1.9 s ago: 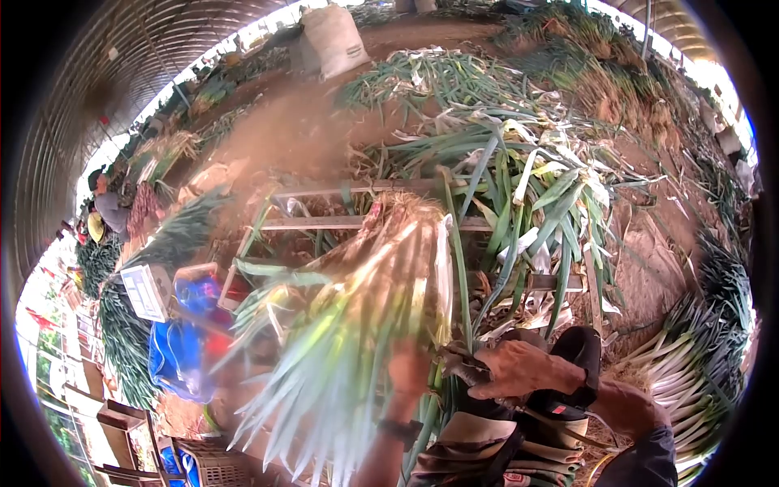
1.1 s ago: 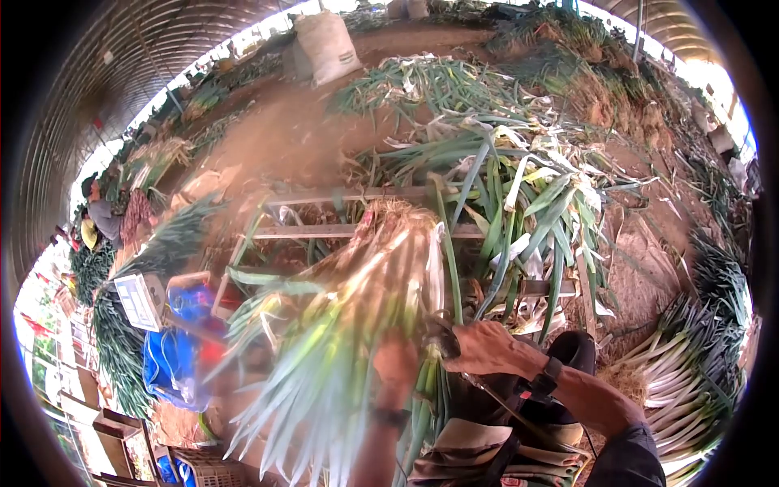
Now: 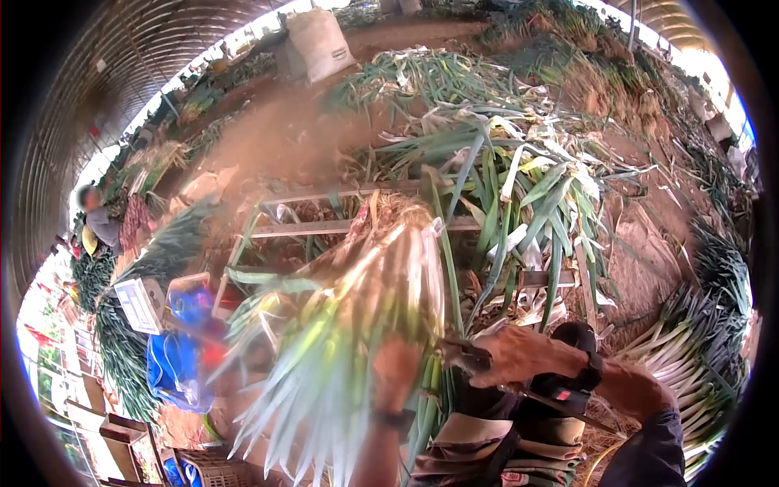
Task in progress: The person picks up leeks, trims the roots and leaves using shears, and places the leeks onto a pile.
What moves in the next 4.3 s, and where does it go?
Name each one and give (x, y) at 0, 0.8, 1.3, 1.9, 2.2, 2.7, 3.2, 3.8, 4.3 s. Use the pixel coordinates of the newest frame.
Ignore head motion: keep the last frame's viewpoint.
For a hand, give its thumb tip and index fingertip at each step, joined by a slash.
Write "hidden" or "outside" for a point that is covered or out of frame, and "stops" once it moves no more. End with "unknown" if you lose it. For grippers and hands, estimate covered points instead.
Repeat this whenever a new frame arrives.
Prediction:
dark hand-held trimming tool with hose: (465, 356) (468, 343) (476, 345) (455, 350) (435, 354) (428, 378) (434, 389) (440, 384) (441, 320)
bunch of white-stemmed leeks: (402, 317) (404, 314) (406, 311) (396, 322) (384, 319) (388, 318) (396, 324) stops
left hand: (417, 345)/(396, 339) (425, 343)/(408, 342) (415, 342)/(416, 335) (412, 346)/(406, 345) (334, 315)/(319, 297) (358, 328)/(346, 315) (377, 348)/(367, 333) (387, 349)/(368, 337) (385, 350)/(374, 343)
right hand: (476, 382)/(470, 356) (472, 377)/(470, 343) (484, 379)/(491, 348) (461, 382)/(463, 345) (448, 387)/(456, 358) (434, 406)/(431, 375) (441, 417)/(433, 381) (447, 408)/(449, 387) (443, 349)/(457, 326)

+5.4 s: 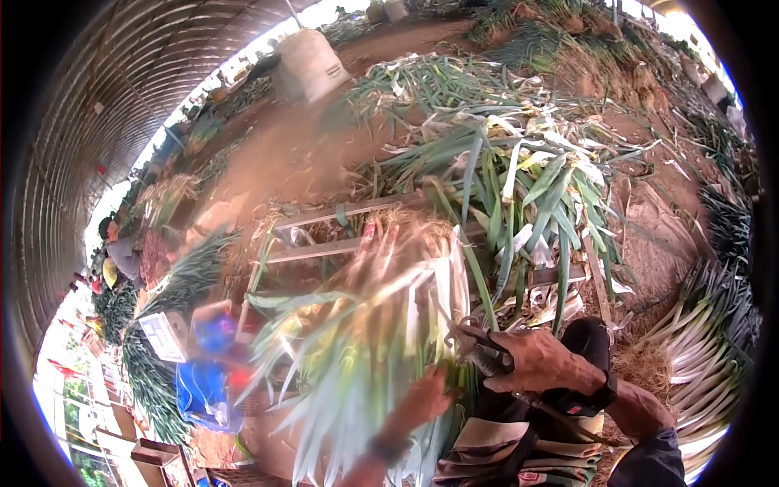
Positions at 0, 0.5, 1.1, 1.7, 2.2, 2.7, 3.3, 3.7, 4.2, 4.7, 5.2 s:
dark hand-held trimming tool with hose: (483, 351) (456, 340) (449, 372) (439, 346) (450, 392) (440, 352) (437, 350) (428, 315) (426, 297) (456, 355) (443, 373)
left hand: (448, 383)/(442, 365) (411, 336)/(382, 311) (416, 370)/(412, 358) (400, 351)/(391, 343) (393, 351)/(389, 345) (391, 347)/(384, 339) (378, 326)/(375, 313) (337, 276)/(334, 260) (405, 338)/(396, 328) (408, 337)/(392, 330) (377, 364)/(368, 350)
right hand: (492, 386)/(497, 351) (467, 376)/(460, 329) (460, 402)/(463, 371) (448, 377)/(462, 352) (462, 415)/(443, 385) (447, 381)/(459, 354) (447, 378)/(438, 340) (433, 320)/(422, 297) (436, 319)/(435, 296) (460, 365)/(447, 352) (456, 394)/(437, 363)

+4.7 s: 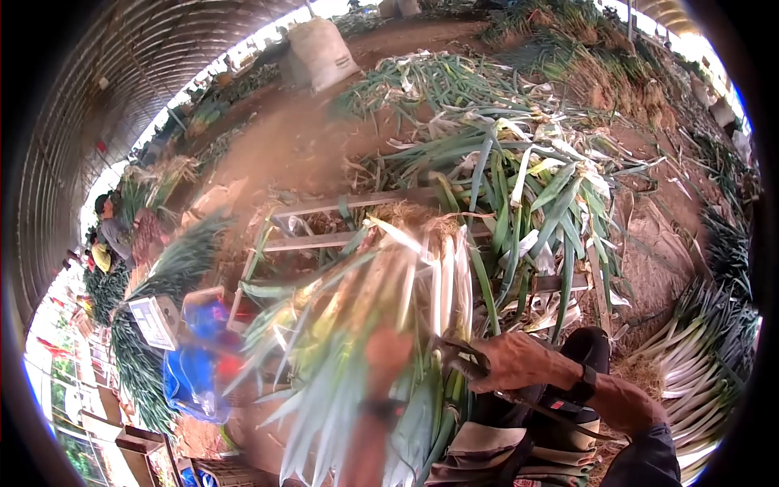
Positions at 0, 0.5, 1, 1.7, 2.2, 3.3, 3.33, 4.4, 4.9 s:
dark hand-held trimming tool with hose: (464, 359) (448, 376) (428, 393) (448, 408) (431, 363) (452, 410) (451, 407) (484, 362) (497, 349)
bunch of white-stemmed leeks: (424, 329) (423, 339) (421, 344) (425, 348) (417, 341) (416, 347) (416, 347) (422, 339) (427, 340)
left hand: (409, 337)/(393, 329) (374, 362)/(366, 348) (383, 371)/(375, 355) (378, 374)/(374, 360) (386, 369)/(374, 358) (376, 377)/(374, 361) (376, 378)/(374, 363) (391, 347)/(377, 333) (413, 349)/(395, 339)
right hand: (469, 370)/(455, 356) (461, 399)/(443, 366) (438, 421)/(445, 393) (458, 433)/(448, 402) (442, 390)/(425, 345) (468, 425)/(448, 409) (467, 424)/(449, 406) (490, 392)/(483, 356) (508, 380)/(511, 346)

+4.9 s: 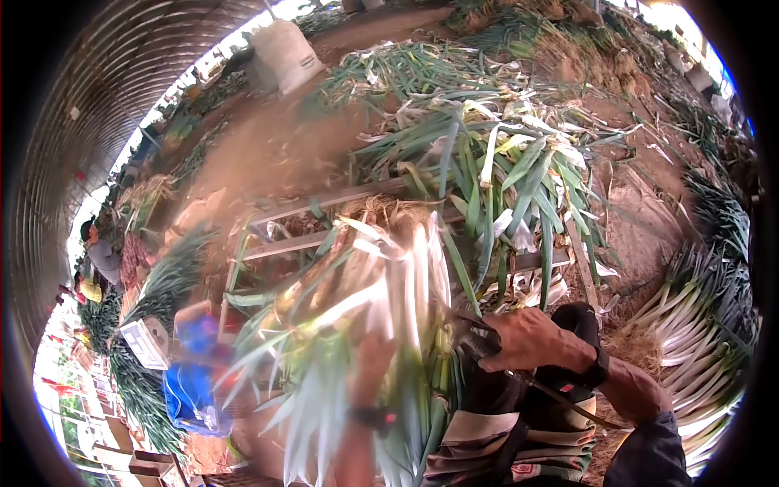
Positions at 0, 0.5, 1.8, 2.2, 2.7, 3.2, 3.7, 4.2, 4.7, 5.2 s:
dark hand-held trimming tool with hose: (475, 335) (501, 305) (504, 281) stops
bunch of white-stemmed leeks: (407, 331) (415, 328) (417, 324) (414, 316) (403, 319) (400, 330) (394, 329) (394, 331) (405, 339) (401, 341)
left hand: (395, 342)/(377, 333) (420, 329)/(395, 325) (430, 340)/(419, 326) (416, 341)/(400, 324) (393, 361)/(376, 341) (395, 375)/(378, 356) (393, 374)/(373, 352) (386, 375)/(373, 354) (388, 378)/(366, 352) (398, 374)/(382, 350)
right hand: (487, 367)/(488, 330) (508, 335)/(511, 306) (447, 323)/(448, 315) (445, 319)/(446, 311) (447, 310)/(446, 301) (442, 305)/(446, 306) (427, 325)/(431, 316) (417, 329)/(421, 327) (426, 314)/(426, 316) (407, 322)/(405, 320)

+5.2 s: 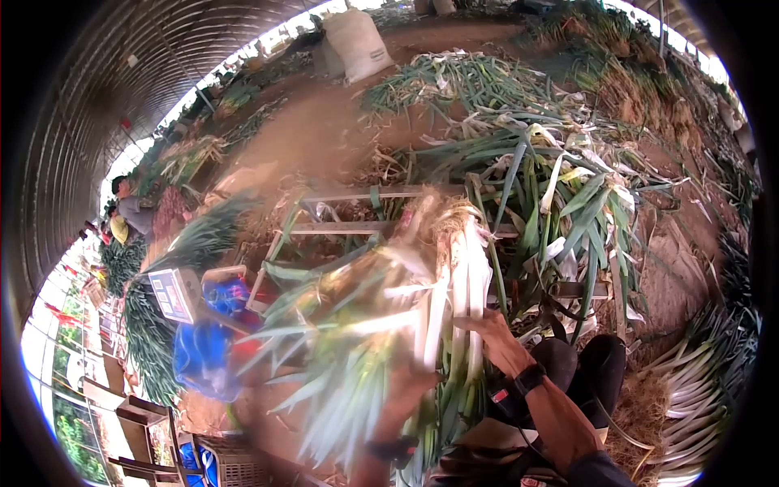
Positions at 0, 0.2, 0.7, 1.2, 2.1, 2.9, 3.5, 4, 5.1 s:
bunch of white-stemmed leeks: (448, 341) (452, 338) (454, 319) (471, 322) (410, 332) (437, 349) (448, 356) (450, 379) (473, 394)
handful of loose leek leaves and skins: hidden hidden hidden hidden hidden (488, 346) (533, 289) (627, 211) (549, 313)
left hand: (437, 372)/(425, 347) (441, 367)/(424, 342) (441, 343)/(417, 320) (491, 359)/(460, 314) (414, 360)/(395, 335) (441, 386)/(416, 345) (438, 405)/(412, 368) (441, 424)/(416, 389) (472, 422)/(464, 398)
right hand: (461, 323)/(457, 321) (464, 328)/(458, 323) (476, 297)/(468, 285) (461, 328)/(468, 301) (414, 382)/(434, 346) (470, 335)/(469, 270) (543, 217)/(546, 218) (657, 118)/(654, 121) (470, 361)/(452, 327)

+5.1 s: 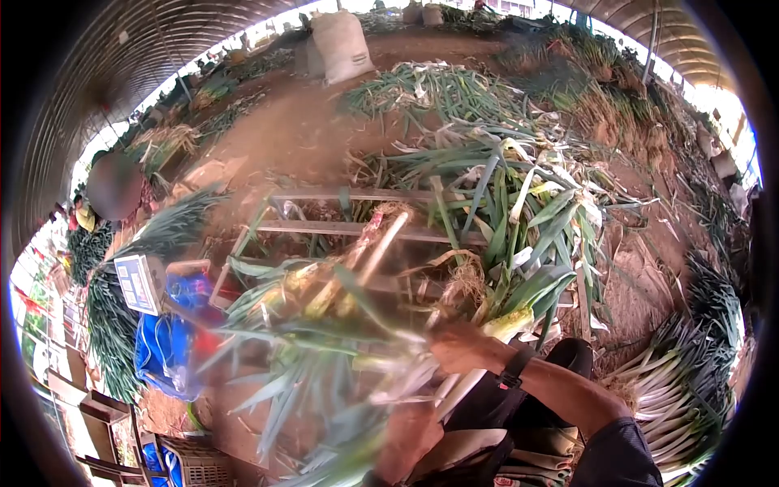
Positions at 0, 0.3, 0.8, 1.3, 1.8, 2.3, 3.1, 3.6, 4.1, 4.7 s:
dark hand-held trimming tool with hose: hidden hidden hidden hidden hidden hidden (509, 311) (485, 261) (481, 231) (542, 250)
bunch of white-stemmed leeks: (441, 396) (443, 395) (462, 379) (396, 403) (370, 394) (352, 384) (337, 372) (285, 354) (343, 362) (371, 373)
handful of loose leek leaves and skins: (517, 317) (523, 300) (529, 279) (574, 210) (542, 132) (562, 164) stops
long leek leaves with white skins: (353, 341) (344, 328) (391, 256) (499, 168) (506, 122) (492, 158) stops
left hand: (440, 423)/(432, 400) (434, 426)/(422, 397) (435, 435)/(425, 406) (386, 458)/(360, 432) (378, 432)/(360, 411) (354, 424)/(349, 398) (361, 428)/(339, 383) (316, 412)/(293, 369) (368, 424)/(353, 377) (390, 430)/(375, 380)
right hand: (439, 362)/(420, 328) (455, 314)/(446, 300) (506, 222)/(503, 211) (607, 108)/(607, 97) (547, 78)/(544, 66) (473, 319)/(473, 303) (497, 326)/(499, 308) (470, 296)/(481, 239) (461, 251)/(474, 207) (538, 252)/(531, 233)

